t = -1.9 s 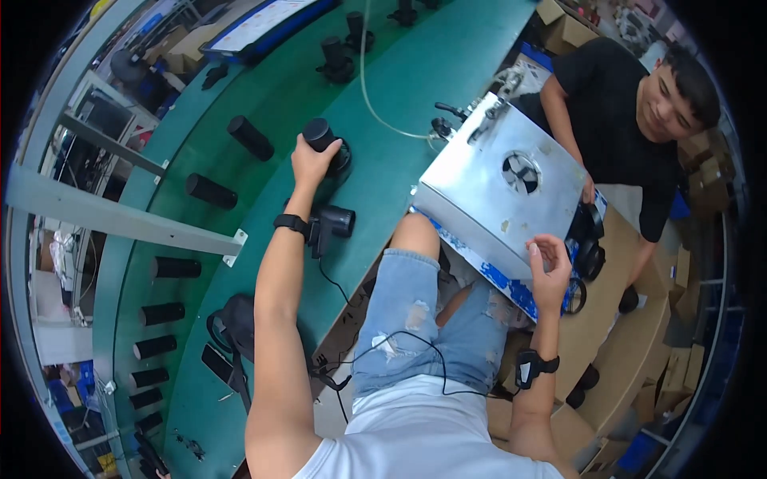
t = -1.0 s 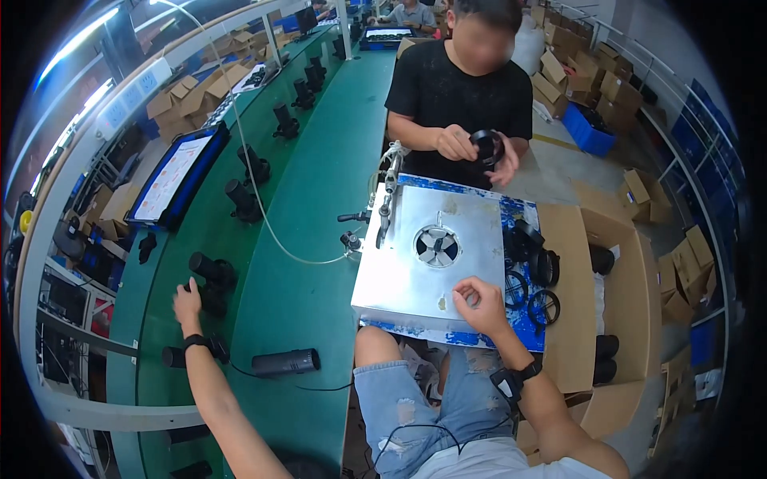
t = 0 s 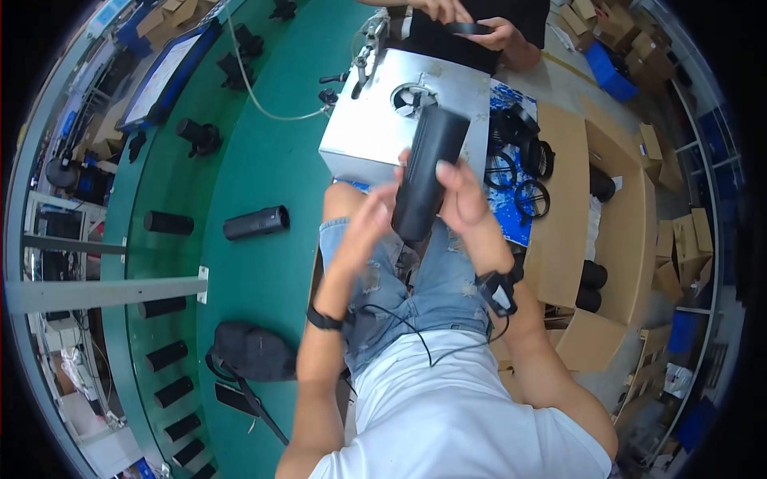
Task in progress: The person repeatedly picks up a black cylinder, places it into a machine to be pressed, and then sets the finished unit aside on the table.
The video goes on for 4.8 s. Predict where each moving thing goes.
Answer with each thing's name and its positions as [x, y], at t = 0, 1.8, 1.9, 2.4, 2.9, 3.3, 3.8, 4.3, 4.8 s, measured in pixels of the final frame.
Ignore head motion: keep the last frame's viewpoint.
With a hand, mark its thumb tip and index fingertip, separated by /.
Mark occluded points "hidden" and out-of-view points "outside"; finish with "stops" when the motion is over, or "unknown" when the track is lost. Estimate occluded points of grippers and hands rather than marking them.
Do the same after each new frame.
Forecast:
black cylinder: [428, 175] [443, 223] [452, 211] [492, 179] [496, 170] [487, 157] [425, 59] [415, 70] [413, 72]
left hand: [388, 207]/[397, 185] [427, 263]/[407, 222] [429, 252]/[403, 208] [451, 214]/[430, 164] [450, 210]/[441, 155] [447, 190]/[436, 144] [427, 182]/[445, 173] [436, 196]/[446, 180] [429, 196]/[440, 186]
right hand: [445, 167]/[414, 149] [459, 225]/[443, 188] [496, 204]/[466, 169] [553, 193]/[536, 142] [558, 184]/[555, 137] [540, 172]/[538, 123] [437, 53]/[443, 34] [414, 66]/[430, 52] [421, 76]/[419, 60]

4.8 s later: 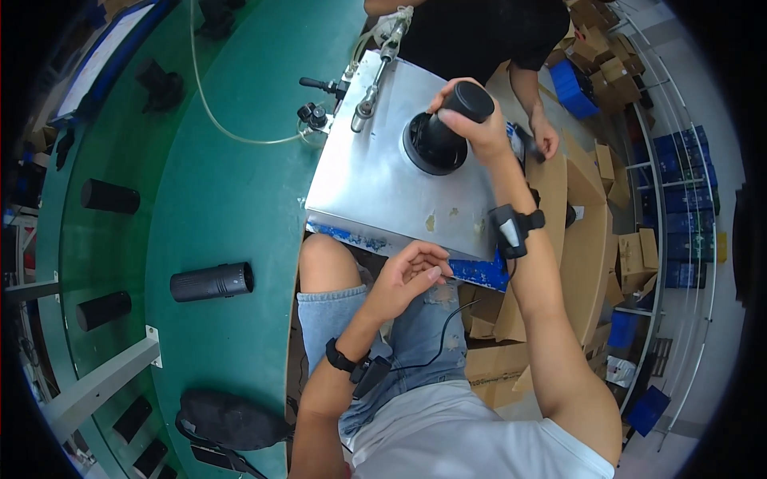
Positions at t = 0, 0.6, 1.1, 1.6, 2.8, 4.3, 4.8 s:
black cylinder: [452, 121] [460, 128] [458, 128] [458, 128] [143, 105] [173, 76] [173, 76]
black cylinder: [110, 196] [110, 196] [110, 196] [110, 196] [110, 196] [158, 185] [387, 248]
left hand: [436, 271]/[445, 256] [313, 78]/[313, 71] [300, 70]/[288, 70] [302, 76]/[294, 84] [161, 97]/[129, 107] [152, 227]/[134, 196] [421, 299]/[410, 216]
right hand: [446, 117]/[446, 93] [449, 126]/[456, 103] [443, 116]/[452, 106] [445, 130]/[447, 103] [449, 221]/[451, 209] [433, 219]/[434, 214] [479, 272]/[427, 268]

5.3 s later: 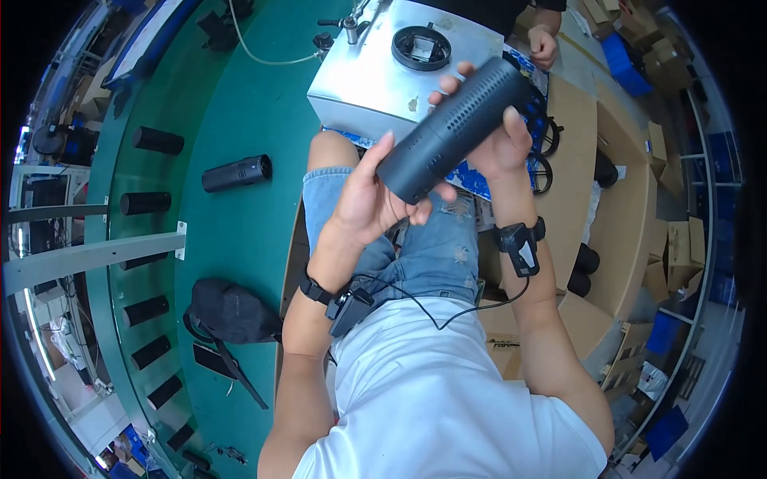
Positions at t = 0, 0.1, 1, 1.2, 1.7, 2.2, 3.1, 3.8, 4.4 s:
black cylinder: [453, 129] [459, 132] [431, 20] [436, 29] [436, 31] [440, 28] [328, 72] [185, 65] [204, 43]
black cylinder: [158, 140] [158, 140] [158, 140] [158, 140] [158, 140] [158, 140] [158, 140] [158, 140] [148, 98]
left hand: [376, 130]/[443, 147] [386, 131]/[446, 151] [390, 162]/[404, 160] [399, 170]/[409, 168] [401, 176]/[410, 175] [325, 4]/[320, 5] [347, 118]/[320, 68] [197, 56]/[171, 69] [181, 92]/[170, 87]
right hand: [507, 111]/[449, 64] [526, 120]/[470, 66] [414, 18]/[426, 2] [410, 24]/[430, 13] [419, 23]/[424, 17] [423, 21]/[426, 17] [305, 97]/[316, 35] [448, 108]/[452, 109] [448, 113]/[451, 114]

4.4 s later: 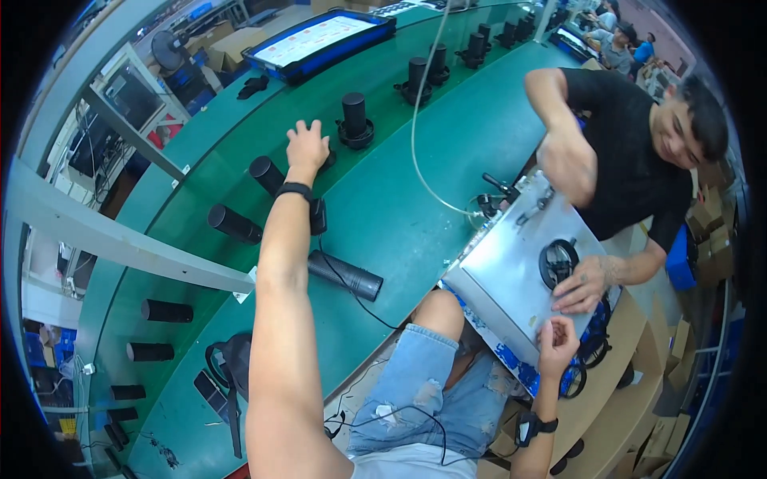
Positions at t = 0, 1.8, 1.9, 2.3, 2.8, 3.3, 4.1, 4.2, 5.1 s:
black cylinder: [316, 152] [618, 279] [617, 271] [592, 259] [580, 259] [579, 252] [587, 260] [586, 261] [575, 253]
left hand: [325, 140]/[318, 127] [518, 329]/[530, 344] [513, 331]/[526, 347] [506, 339]/[512, 347] [509, 346]/[512, 350] [506, 354]/[509, 353] [483, 328]/[495, 317] [477, 318]/[489, 308] [504, 173]/[490, 172]
right hand: [548, 323]/[549, 324] [633, 294]/[642, 268] [627, 273]/[637, 253] [586, 246]/[605, 235] [574, 237]/[593, 238] [566, 236]/[584, 236] [577, 244]/[588, 234] [576, 246]/[587, 236] [597, 244]/[603, 230]

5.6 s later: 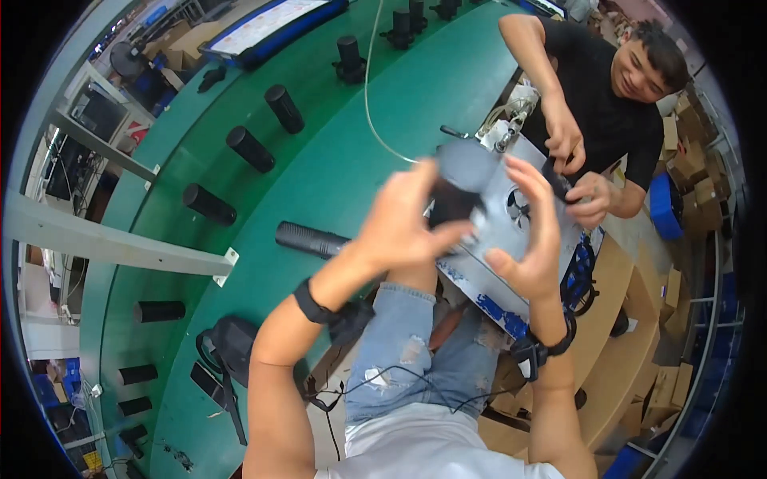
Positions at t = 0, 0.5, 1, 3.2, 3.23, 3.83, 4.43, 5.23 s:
black cylinder: [459, 192] [332, 80] [388, 54] stops
black cylinder: [284, 108] [284, 108] [301, 107] [556, 195] [549, 195] [546, 197] [549, 199] [471, 217]
left hand: [465, 220]/[444, 163] [328, 82]/[297, 76] [300, 92]/[288, 79] [494, 309]/[499, 323] [494, 309]/[499, 322] [493, 318]/[497, 321] [456, 123]/[445, 120] [472, 256]/[460, 183]
right hand: [496, 246]/[523, 183] [525, 282]/[528, 279] [522, 281]/[526, 281] [540, 180]/[559, 174] [532, 181]/[554, 175] [537, 183]/[550, 178] [539, 196]/[550, 180] [494, 266]/[521, 190]

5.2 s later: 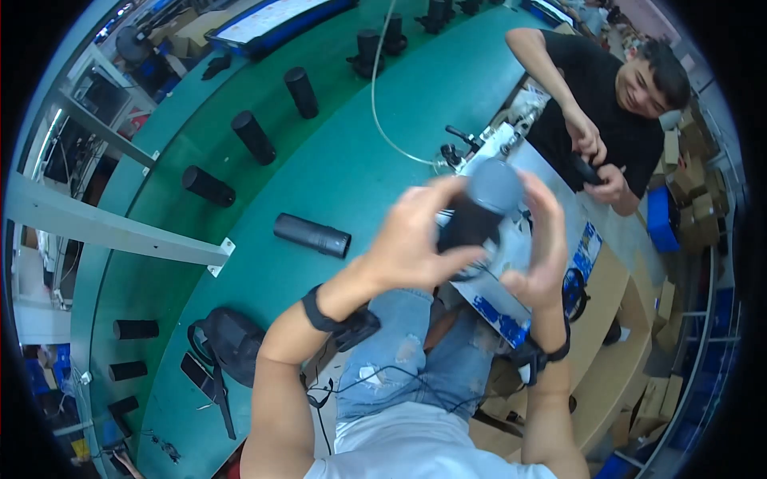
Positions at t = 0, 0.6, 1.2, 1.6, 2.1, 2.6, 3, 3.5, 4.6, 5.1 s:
black cylinder: [478, 216] [378, 48] [382, 65] stops
black cylinder: [301, 92] [301, 92] [328, 87] [449, 165] [551, 325] [538, 331] [520, 317] [587, 233] [549, 199] [548, 203]
left hand: [476, 255]/[468, 181] [349, 67]/[326, 45] [316, 80]/[304, 64] [377, 146]/[392, 99] [485, 325]/[492, 282] [479, 302]/[503, 327] [478, 324]/[485, 289] [473, 314]/[485, 299] [463, 301]/[475, 290] [463, 122]/[455, 117]
right hand: [499, 266]/[528, 192] [522, 287]/[523, 284] [513, 279]/[516, 273] [521, 266]/[523, 260] [584, 302]/[558, 264] [577, 349]/[571, 297] [535, 336]/[546, 293] [590, 234]/[604, 210] [539, 192]/[554, 184] [536, 200]/[546, 189]

